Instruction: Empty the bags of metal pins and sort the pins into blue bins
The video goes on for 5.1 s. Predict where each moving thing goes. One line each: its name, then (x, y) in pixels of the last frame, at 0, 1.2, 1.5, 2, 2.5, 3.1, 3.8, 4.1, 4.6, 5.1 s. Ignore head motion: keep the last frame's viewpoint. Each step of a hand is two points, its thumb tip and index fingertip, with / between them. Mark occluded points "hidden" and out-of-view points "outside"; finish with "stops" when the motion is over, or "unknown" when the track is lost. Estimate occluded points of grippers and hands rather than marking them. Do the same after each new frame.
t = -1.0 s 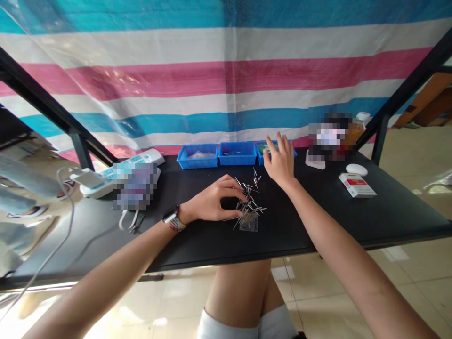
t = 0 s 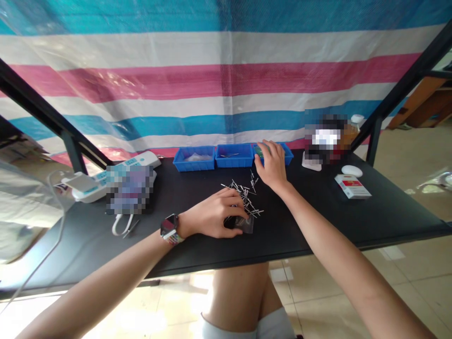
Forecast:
small clear plastic bag: (244, 224) (232, 172) (230, 177) (226, 178) (221, 170) (196, 158) hidden hidden hidden hidden
pile of metal pins: (247, 200) (247, 200) (247, 200) (247, 200) (247, 200) (230, 201) (240, 201) (241, 195) (241, 190) (230, 193)
left hand: (244, 232)/(250, 221) (225, 178)/(230, 170) (224, 177)/(227, 174) (225, 175)/(224, 167) (217, 165)/(215, 165) (194, 157)/(191, 154) (246, 214)/(237, 180) (248, 202)/(233, 176) (247, 196)/(234, 172) (233, 182)/(234, 174)
right hand: (257, 155)/(256, 144) (233, 170)/(235, 176) (233, 174)/(232, 183) (234, 177)/(226, 176) (232, 184)/(227, 172) (230, 217)/(226, 190) (239, 190)/(235, 172) (235, 185)/(226, 173) (233, 180)/(221, 167) (270, 205)/(271, 206)

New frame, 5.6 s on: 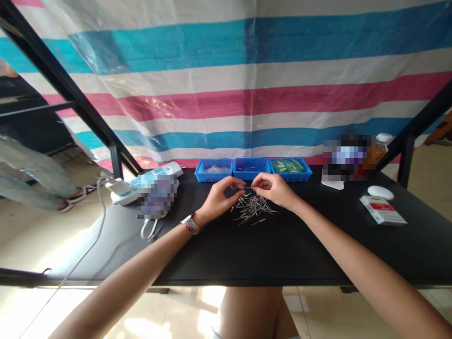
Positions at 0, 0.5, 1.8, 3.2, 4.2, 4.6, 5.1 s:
left hand: (245, 190)/(244, 187) (240, 189)/(238, 193) (240, 191)/(239, 198) (236, 195)/(237, 196) (240, 192)/(239, 193) (240, 190)/(238, 199) (239, 191)/(236, 191)
right hand: (251, 190)/(254, 188) (247, 191)/(252, 192) (249, 196)/(252, 195) (253, 192)/(250, 195) (248, 191)/(251, 201) (249, 193)/(249, 193) (249, 192)/(250, 194)

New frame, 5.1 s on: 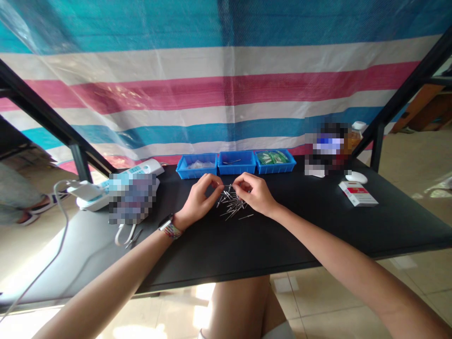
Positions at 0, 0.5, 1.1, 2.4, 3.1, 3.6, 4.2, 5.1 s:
thin metal pin: hidden hidden hidden (227, 188) (229, 184) (227, 183) (229, 185) (241, 160)
left hand: (223, 187)/(221, 187) (223, 184)/(220, 191) (217, 195)/(222, 192) (226, 188)/(222, 188) (228, 189)/(222, 187) (225, 184)/(221, 191) (225, 187)/(222, 188) (224, 188)/(231, 185)
right hand: (234, 187)/(235, 189) (233, 192)/(236, 192) (258, 162)/(252, 161) (230, 193)/(229, 191) (233, 185)/(236, 187) (232, 187)/(234, 184) (233, 181)/(236, 189) (247, 163)/(246, 160)

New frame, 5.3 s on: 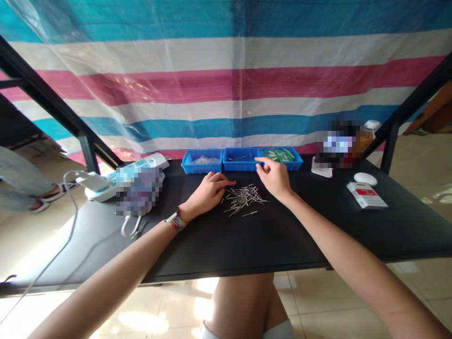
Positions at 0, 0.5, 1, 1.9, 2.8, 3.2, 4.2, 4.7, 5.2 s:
thin metal pin: hidden hidden hidden (232, 178) (234, 179) (245, 155) hidden hidden hidden
left hand: (224, 186)/(237, 184) (224, 189)/(239, 186) (224, 190)/(241, 187) (227, 179)/(225, 181) (228, 182)/(229, 185) (231, 189)/(236, 186) (230, 191)/(234, 194) (229, 190)/(235, 189) (232, 189)/(234, 189)
right hand: (257, 164)/(253, 160) (241, 182)/(228, 182) (242, 185)/(239, 186) (237, 179)/(238, 176) (237, 180)/(241, 179) (253, 160)/(250, 158) (250, 184)/(243, 185) (248, 183)/(242, 181) (235, 191)/(232, 177)

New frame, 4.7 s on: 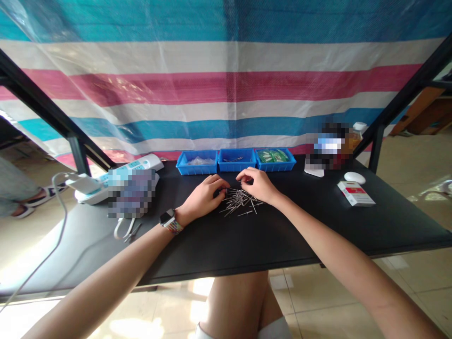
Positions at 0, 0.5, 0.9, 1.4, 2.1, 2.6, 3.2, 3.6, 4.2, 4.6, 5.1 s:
thin metal pin: hidden (230, 187) (229, 182) (229, 182) (230, 178) hidden hidden hidden hidden hidden hidden
left hand: (225, 191)/(230, 190) (228, 189)/(229, 190) (223, 182)/(222, 188) (223, 183)/(223, 186) (222, 182)/(223, 188) (223, 189)/(229, 190) (223, 189)/(224, 191) (220, 192)/(223, 193) (224, 178)/(222, 177) (226, 180)/(224, 176) (230, 186)/(229, 179)
right hand: (244, 183)/(237, 182) (231, 191)/(227, 177) (232, 186)/(235, 183) (233, 178)/(235, 183) (235, 178)/(240, 177) (249, 170)/(242, 170) (241, 179)/(234, 182) (240, 180)/(233, 183) (231, 187)/(228, 188) (232, 190)/(228, 193) (230, 188)/(229, 188)

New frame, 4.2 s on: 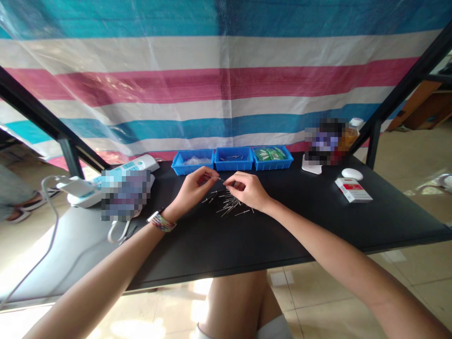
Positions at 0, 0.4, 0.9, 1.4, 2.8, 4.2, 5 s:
thin metal pin: (221, 180) (219, 180) (223, 184) (227, 180) (230, 167) hidden hidden
left hand: (220, 178)/(218, 177) (221, 179)/(220, 176) (225, 186)/(225, 179) (224, 184)/(220, 184) (219, 185)/(221, 183) (215, 192)/(220, 192) (219, 181)/(222, 181)
right hand: (227, 187)/(224, 188) (228, 190)/(225, 193) (226, 188)/(225, 188) (229, 176)/(236, 183) (237, 168)/(236, 168) (236, 184)/(229, 187) (234, 185)/(229, 187)

